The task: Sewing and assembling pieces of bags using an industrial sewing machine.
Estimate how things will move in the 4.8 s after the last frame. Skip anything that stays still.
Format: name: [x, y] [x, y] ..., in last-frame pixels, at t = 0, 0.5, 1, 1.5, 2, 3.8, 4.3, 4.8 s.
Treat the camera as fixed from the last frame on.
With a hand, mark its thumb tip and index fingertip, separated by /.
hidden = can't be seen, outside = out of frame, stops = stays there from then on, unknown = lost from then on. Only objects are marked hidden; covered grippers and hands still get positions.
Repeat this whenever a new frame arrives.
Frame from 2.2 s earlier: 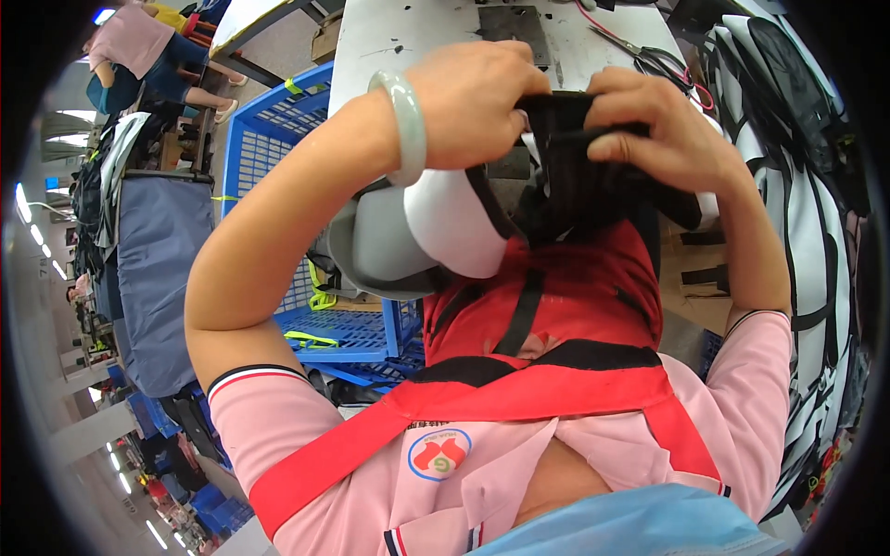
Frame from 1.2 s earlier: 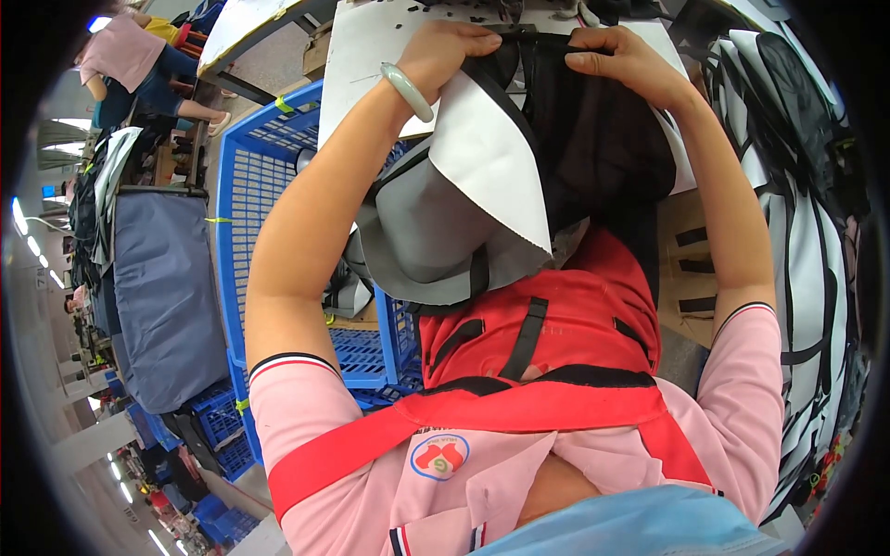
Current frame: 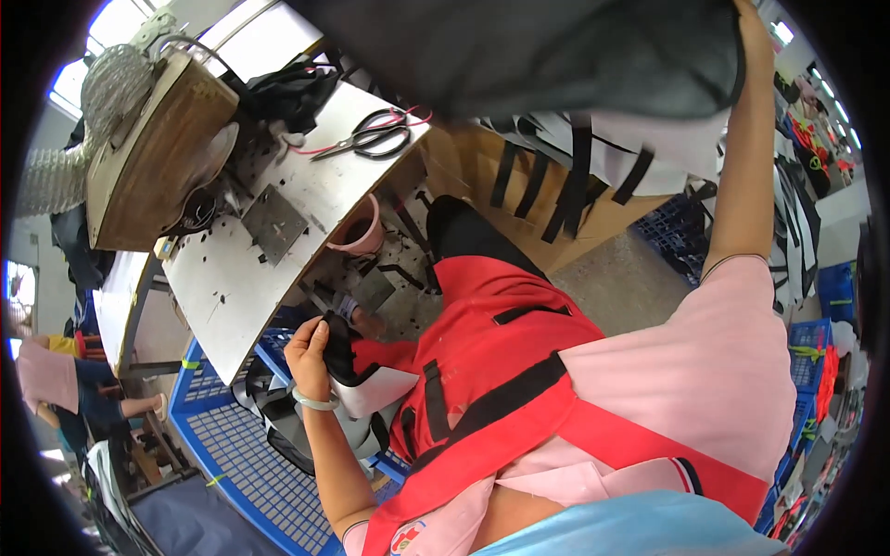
black mesh bag panel with white backing: [556, 56] [623, 93] [625, 108] [625, 108] hidden hidden hidden hidden
gray, white and black bag panel: [359, 389] [369, 377] [369, 384] [365, 370] [347, 385] [379, 233] [389, 332] [449, 291]
gray, white and black bag panel: hidden hidden hidden hidden [297, 470] [330, 488] [377, 498] [337, 445]
left hand: [324, 325]/[326, 318] [342, 307]/[342, 301] [348, 311]/[347, 303] [357, 293]/[358, 287] [349, 280]/[348, 277] [286, 406]/[276, 396] [388, 378]/[379, 361] [333, 312]/[328, 297]

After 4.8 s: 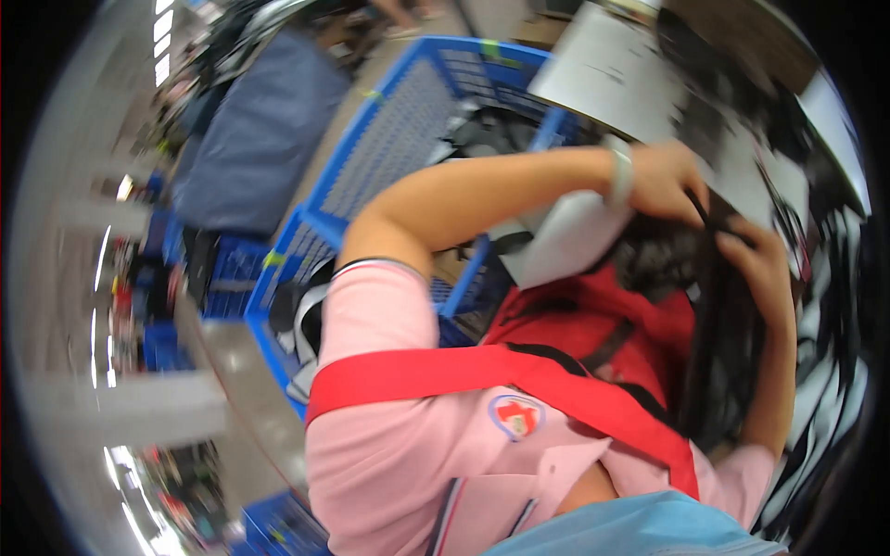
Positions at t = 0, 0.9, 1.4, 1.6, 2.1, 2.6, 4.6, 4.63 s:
gray, white and black bag panel: [723, 334] [728, 274] [735, 264] [732, 262] [693, 349] [683, 351] [740, 321] [740, 316]
gray, white and black bag panel: [570, 236] [644, 164] [643, 157] [639, 156] [629, 243] [582, 172] [735, 269] [736, 265]
gray and black mesh bag panel with white strip: hidden hidden hidden hidden hidden [459, 177] [601, 218] [607, 214]
left hand: [697, 224]/[699, 214] [713, 121]/[709, 118] [718, 105]/[718, 106] [715, 102]/[716, 102] [725, 232]/[717, 222] [517, 170]/[517, 147] [720, 195]/[714, 189] [722, 182]/[717, 182]
right hand: [728, 242]/[728, 241] [736, 142]/[728, 142] [739, 126]/[732, 124] [747, 124]/[740, 123] [638, 281]/[630, 245] [651, 270]/[666, 275] [749, 233]/[752, 227] [752, 221]/[755, 218]

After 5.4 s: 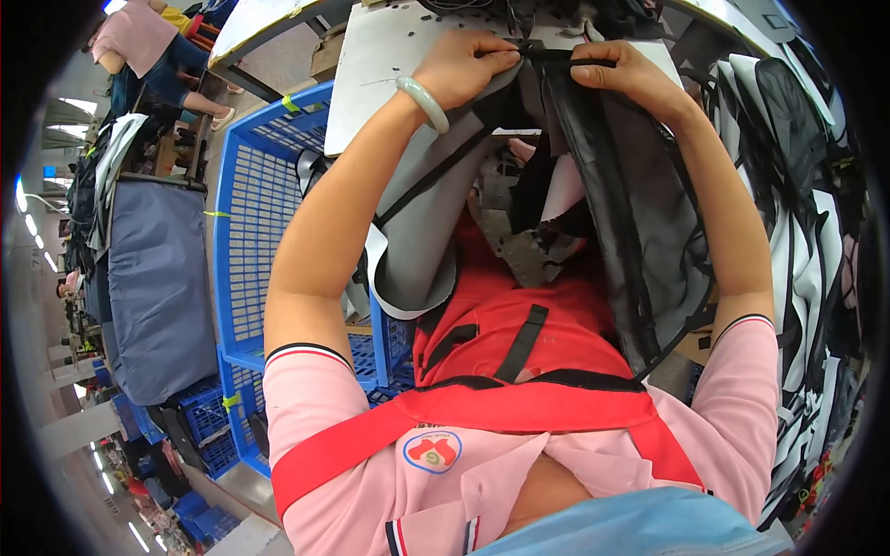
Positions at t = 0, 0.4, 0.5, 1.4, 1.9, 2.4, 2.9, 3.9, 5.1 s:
gray, white and black bag panel: [647, 222] [650, 220] [648, 215] [773, 344] hidden hidden hidden hidden hidden
gray, white and black bag panel: [591, 174] [593, 173] [593, 169] [781, 264] [769, 146] [752, 93] [779, 112] [779, 134] [774, 122]
gray and black mesh bag panel with white strip: [424, 202] [425, 200] [424, 199] [448, 294] [451, 281] [451, 284] [454, 288] [461, 275] [456, 284]
left hand: [513, 58]/[507, 52] [516, 53]/[510, 46] [511, 46]/[508, 45] [515, 251]/[515, 248] [515, 243]/[514, 242] [511, 243]/[510, 241] [504, 250]/[502, 249] [501, 245]/[500, 246] [500, 245]/[494, 248]

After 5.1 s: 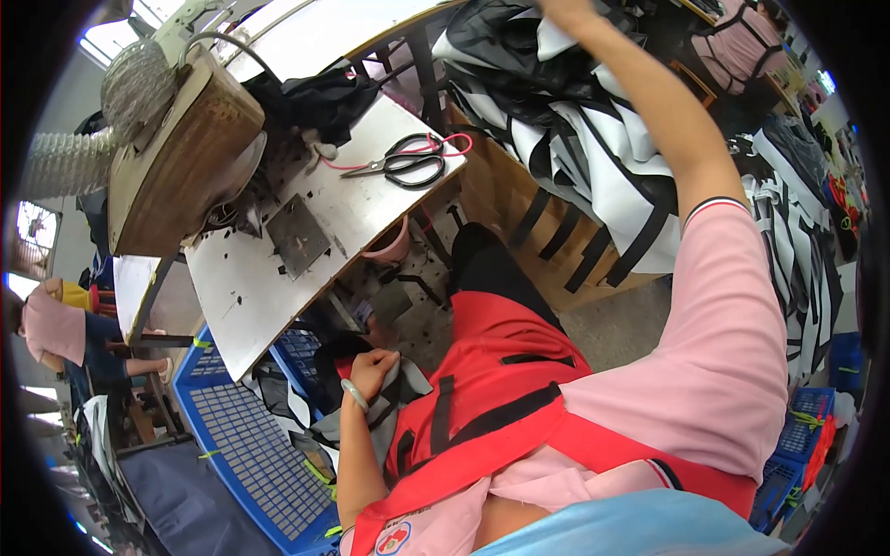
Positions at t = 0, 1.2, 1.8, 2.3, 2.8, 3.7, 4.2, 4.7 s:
gray, white and black bag panel: [515, 49] [519, 47] [526, 42] [539, 41] [497, 63] hidden hidden hidden
gray and black mesh bag panel with white strip: [389, 403] [391, 404] [391, 399] [392, 400] [392, 394] [358, 392] [371, 389] [401, 369]
gray and black mesh bag panel with white strip: hidden hidden hidden hidden hidden [275, 432] [275, 432] [311, 406]
left hand: [396, 354]/[396, 357] [399, 352]/[398, 356] [401, 350]/[400, 354] [401, 348]/[400, 352] [403, 339]/[400, 343] [316, 426]/[318, 429] [308, 421]/[313, 412] [394, 377]/[400, 373]
right hand: [540, 5]/outside [546, 10]/[550, 12] [551, 3]/[556, 3] outside [489, 41]/[461, 14] [413, 405]/[413, 412] [354, 343]/[344, 339] [417, 381]/[387, 362]

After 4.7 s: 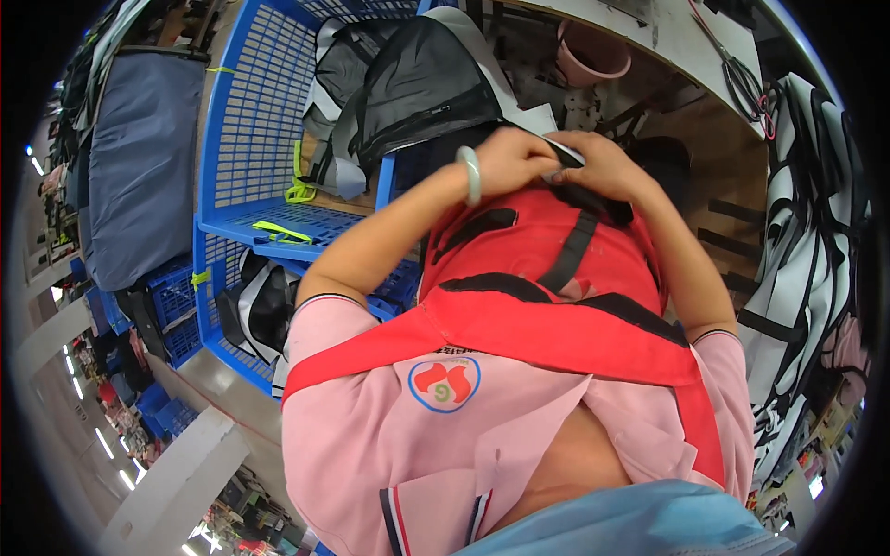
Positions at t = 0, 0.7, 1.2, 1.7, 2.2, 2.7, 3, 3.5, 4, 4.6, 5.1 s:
gray and black mesh bag panel with white strip: [556, 156] [611, 159] [697, 162] [679, 117] [670, 89] [670, 81] [670, 74] [676, 89] [612, 146] [610, 133] [697, 172]
gray and black mesh bag panel with white strip: [424, 90] [480, 37] [568, 82] [552, 51] [539, 39] [537, 34] [528, 33] [506, 38] [536, 122] [545, 131] [571, 112]
dark mesh bag panel with white edge: hidden hidden [378, 136] [378, 136] [378, 136] [378, 136] [378, 136] [378, 136] [378, 136] [367, 123] [414, 116]
left hand: [547, 154]/[551, 157] [586, 147]/[579, 133] [668, 40]/[662, 54] outside outside outside outside outside [649, 260]/[649, 252] [441, 112]/[433, 102] [575, 118]/[546, 124]
right hand: [558, 180]/[546, 136] [637, 175]/[614, 129] [703, 60]/[675, 60] [678, 14]/[657, 17] outside outside outside [712, 7]/[699, 6] [658, 136]/[659, 134] [655, 129]/[652, 123] [738, 217]/[740, 190]

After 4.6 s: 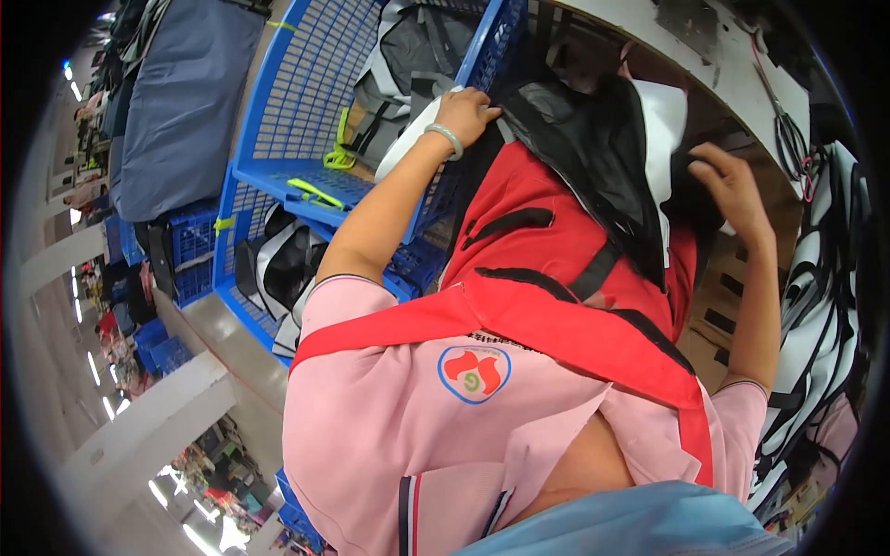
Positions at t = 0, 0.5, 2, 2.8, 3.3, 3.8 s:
gray and black mesh bag panel with white strip: [654, 160] [731, 215] [765, 158] [756, 148] [781, 246] hidden
gray and black mesh bag panel with white strip: [591, 146] [621, 133] [708, 113] [698, 98] [736, 154] hidden
dark mesh bag panel with white edge: [417, 104] [471, 106] [588, 40] [585, 34] [568, 99] [547, 140]
left hand: [492, 107]/[486, 96] [624, 139]/[595, 139] [704, 6]/[698, 2] outside [642, 32]/[641, 29] [619, 104]/[618, 101]
right hand: [698, 165]/[696, 159] [762, 268]/[769, 242] [757, 69]/[758, 71] [750, 42]/[747, 38] [758, 170]/[764, 163] unknown

